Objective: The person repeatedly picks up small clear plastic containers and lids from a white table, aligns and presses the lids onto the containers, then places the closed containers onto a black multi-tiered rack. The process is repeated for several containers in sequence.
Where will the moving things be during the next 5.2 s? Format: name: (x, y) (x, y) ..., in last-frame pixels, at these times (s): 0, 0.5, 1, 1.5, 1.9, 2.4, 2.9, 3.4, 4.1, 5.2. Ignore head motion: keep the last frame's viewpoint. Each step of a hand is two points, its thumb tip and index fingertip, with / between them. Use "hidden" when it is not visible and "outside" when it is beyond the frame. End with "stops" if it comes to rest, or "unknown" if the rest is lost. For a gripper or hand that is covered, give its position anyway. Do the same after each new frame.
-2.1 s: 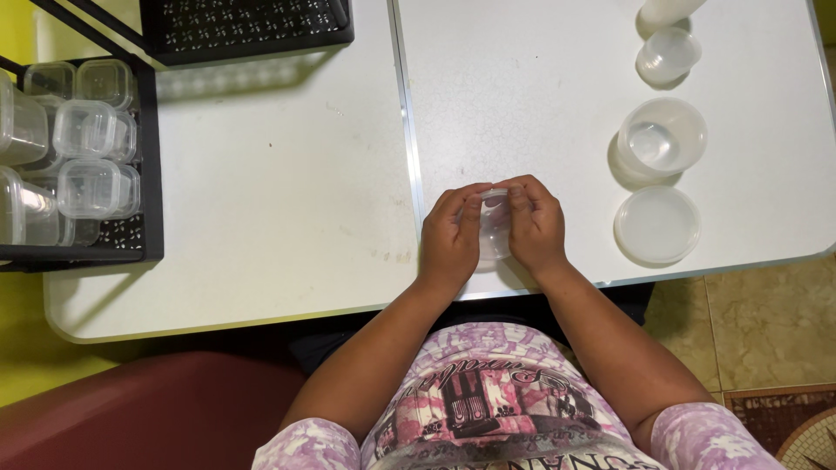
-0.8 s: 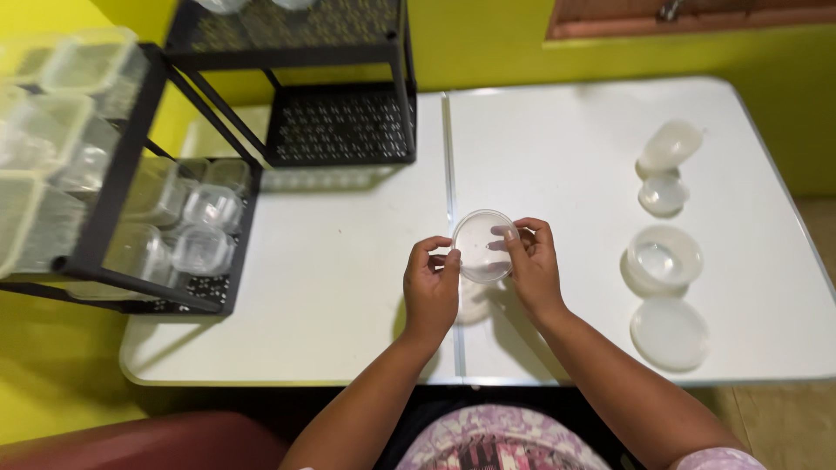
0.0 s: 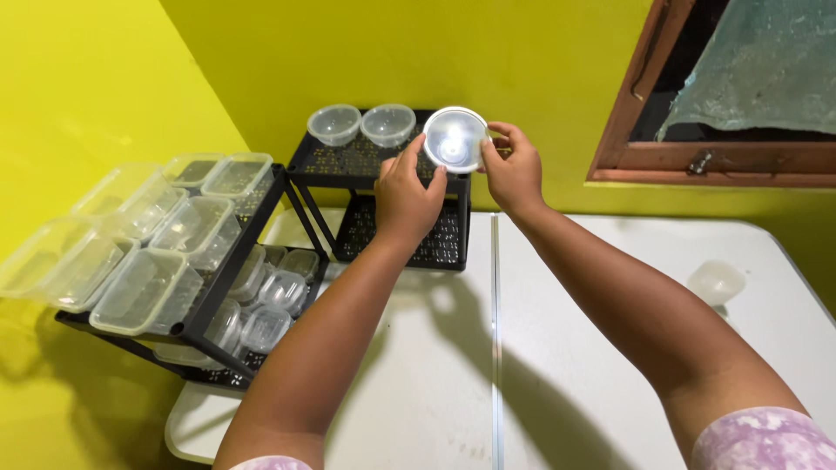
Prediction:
round clear container with lid: (456, 140) (436, 119) (441, 118) (441, 118) (439, 113) (440, 109) (448, 105) hidden hidden hidden
left hand: (443, 171)/(422, 137) (425, 147)/(409, 123) (421, 135)/(414, 121) (422, 138)/(415, 124) (422, 143)/(419, 123) (418, 142)/(412, 115) (467, 204)/(468, 182) (524, 316)/(506, 281) (533, 311)/(529, 284) (693, 334)/(677, 326)
right hand: (484, 141)/(489, 125) (457, 135)/(460, 117) (459, 135)/(463, 113) (457, 133)/(463, 116) (457, 131)/(463, 119) (461, 130)/(467, 108) (513, 186)/(519, 162) (546, 311)/(553, 289) (580, 309)/(589, 287) (736, 350)/(749, 356)

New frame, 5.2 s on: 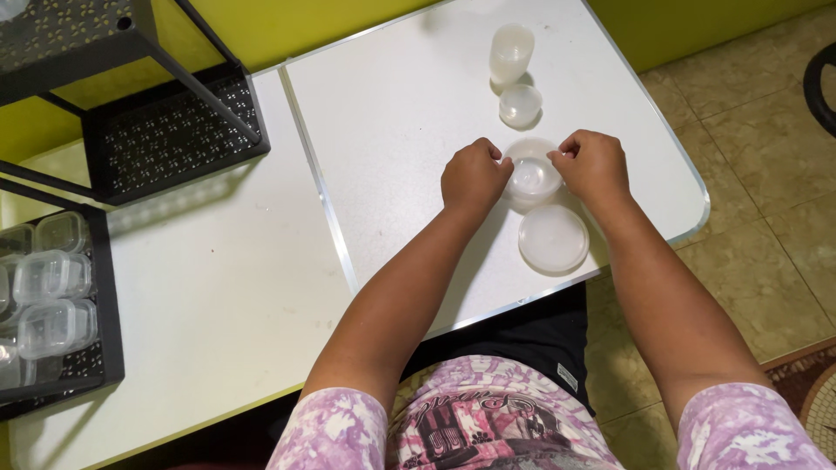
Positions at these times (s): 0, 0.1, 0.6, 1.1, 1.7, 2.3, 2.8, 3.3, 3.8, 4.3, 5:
round clear plastic container: (533, 170) (532, 170) (535, 159) (433, 216) (405, 238) (416, 235) stops
round clear plastic lid: (553, 239) (553, 239) (553, 239) (553, 239) (553, 239) (553, 239) (557, 229) (547, 234) (436, 233) (423, 227) (423, 232)
left hand: (508, 163)/(494, 160) (508, 163)/(495, 161) (509, 149)/(499, 154) (401, 209)/(400, 213) (373, 232)/(372, 235) (516, 275)/(512, 241) (546, 267)/(532, 205) (520, 263)/(511, 236) (388, 251)/(383, 239) (379, 235)/(374, 227) (377, 233)/(377, 230)
right hand: (551, 157)/(563, 157) (553, 155)/(563, 156) (558, 139)/(561, 137) (454, 191)/(458, 182) (423, 214)/(424, 205) (553, 207)/(558, 192) (575, 225)/(576, 192) (578, 230)/(562, 212) (446, 225)/(444, 208) (429, 212)/(427, 199) (430, 207)/(430, 206)

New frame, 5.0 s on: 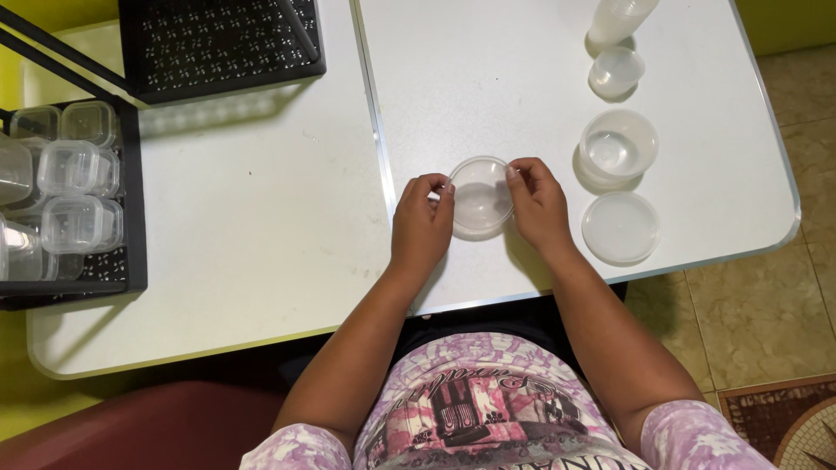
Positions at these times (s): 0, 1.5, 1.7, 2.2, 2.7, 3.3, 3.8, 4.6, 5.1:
round clear plastic container: (479, 200) (476, 210) (468, 213) (469, 221) (468, 213) (470, 223) (465, 218) (467, 215) (441, 208)
round clear plastic lid: (479, 196) (476, 206) (468, 209) (469, 217) (468, 209) (469, 219) (464, 214) (466, 211) (439, 206)
left hand: (452, 186)/(448, 183) (450, 188)/(455, 189) (437, 192)/(444, 189) (457, 185)/(458, 194) (439, 192)/(452, 185) (455, 189)/(462, 190) (434, 195)/(447, 189) (440, 200)/(447, 186) (405, 189)/(414, 185)
right hand: (509, 170)/(506, 169) (500, 173)/(482, 176) (501, 182)/(477, 180) (487, 184)/(467, 188) (498, 182)/(476, 180) (480, 189)/(469, 190) (485, 189)/(478, 182) (500, 185)/(477, 181) (471, 185)/(456, 179)

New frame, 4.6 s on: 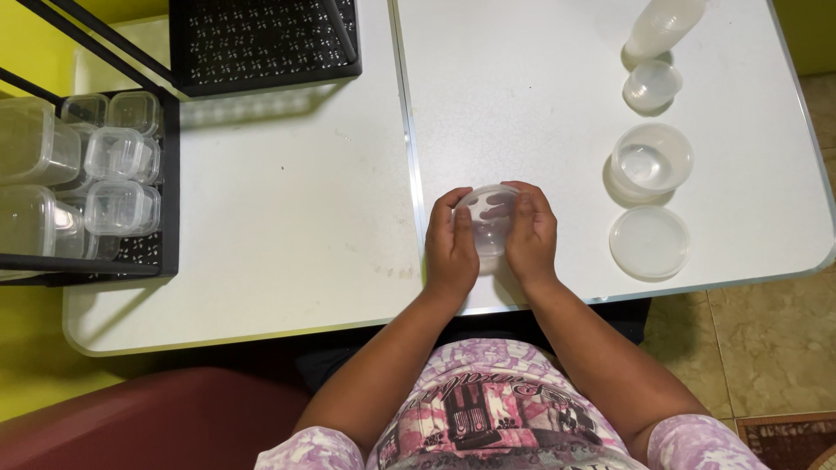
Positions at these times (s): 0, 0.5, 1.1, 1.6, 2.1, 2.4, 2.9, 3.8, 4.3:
round clear plastic container: (490, 222) (468, 213) (346, 19) outside outside outside outside outside outside
round clear plastic lid: (490, 218) (468, 210) (345, 14) outside outside outside outside outside outside
left hand: (465, 206)/(472, 192) (430, 193)/(438, 190) (258, 50)/(239, 34) outside outside outside outside (220, 57)/(215, 36) (414, 199)/(420, 183)
right hand: (524, 193)/(501, 189) (496, 193)/(480, 186) outside outside outside outside outside (304, 6)/outside (477, 188)/(478, 163)

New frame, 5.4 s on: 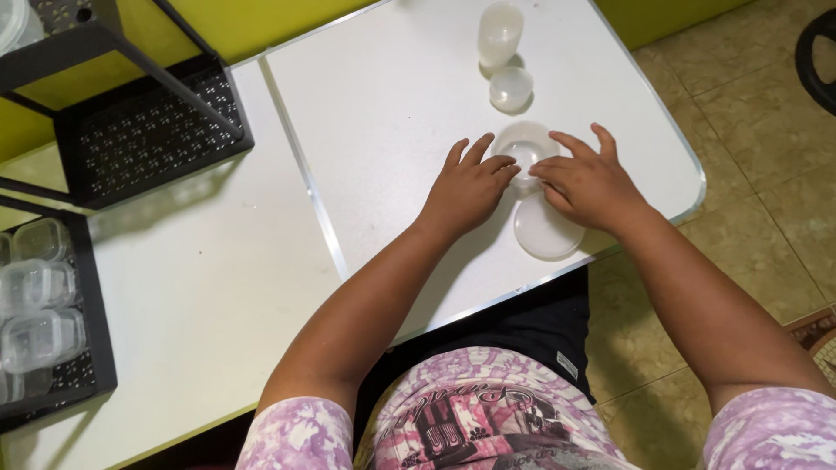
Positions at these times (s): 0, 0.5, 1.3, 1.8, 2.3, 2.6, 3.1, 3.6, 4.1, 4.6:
round clear plastic container: (525, 154) (525, 157) (432, 223) (390, 236) stops
round clear plastic lid: (546, 228) (546, 228) (546, 228) (546, 228) (547, 221) (545, 222) (545, 221) (483, 258) (417, 228) (415, 228)
left hand: (502, 182)/(515, 168) (501, 179)/(508, 176) (413, 255)/(419, 247) (373, 277)/(380, 254) (494, 267)/(494, 236) (507, 252)/(502, 214) (504, 250)/(505, 213) (433, 260)/(433, 240) (363, 250)/(354, 238) (361, 246)/(354, 238)
right hand: (545, 187)/(534, 172) (542, 189)/(538, 180) (457, 247)/(448, 242) (420, 261)/(407, 246) (516, 259)/(534, 211) (520, 256)/(540, 213) (518, 255)/(533, 214) (494, 255)/(495, 232) (419, 217)/(420, 204) (411, 216)/(413, 205)

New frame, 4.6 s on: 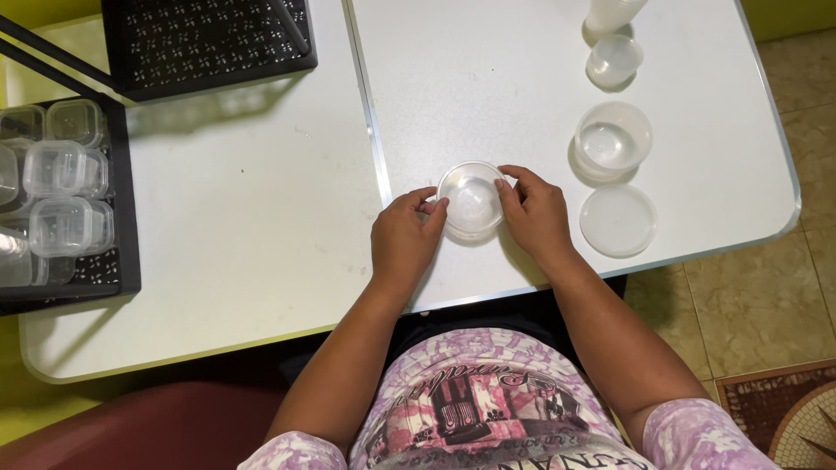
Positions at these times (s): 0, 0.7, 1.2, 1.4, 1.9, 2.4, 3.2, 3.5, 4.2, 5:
round clear plastic container: (470, 202) (447, 174) (450, 178) (449, 180) (455, 189) (454, 198) (455, 201) (458, 194) (456, 190) (458, 198)
round clear plastic lid: (472, 196) (449, 167) (451, 175) (450, 176) (456, 186) (455, 194) (456, 197) (459, 190) (456, 186) (458, 194)
left hand: (445, 203)/(434, 193) (409, 175)/(416, 159) (416, 182)/(421, 159) (412, 180)/(421, 159) (425, 181)/(431, 166) (432, 182)/(430, 161) (427, 181)/(436, 169) (428, 183)/(435, 168) (427, 182)/(432, 163) (420, 181)/(428, 173)
right hand: (498, 183)/(499, 172) (481, 151)/(468, 148) (490, 156)/(467, 151) (489, 157)/(470, 154) (489, 155)/(464, 157) (486, 158)/(463, 159) (486, 159)/(466, 160) (491, 157)/(467, 159) (481, 164)/(472, 157) (493, 169)/(471, 161)

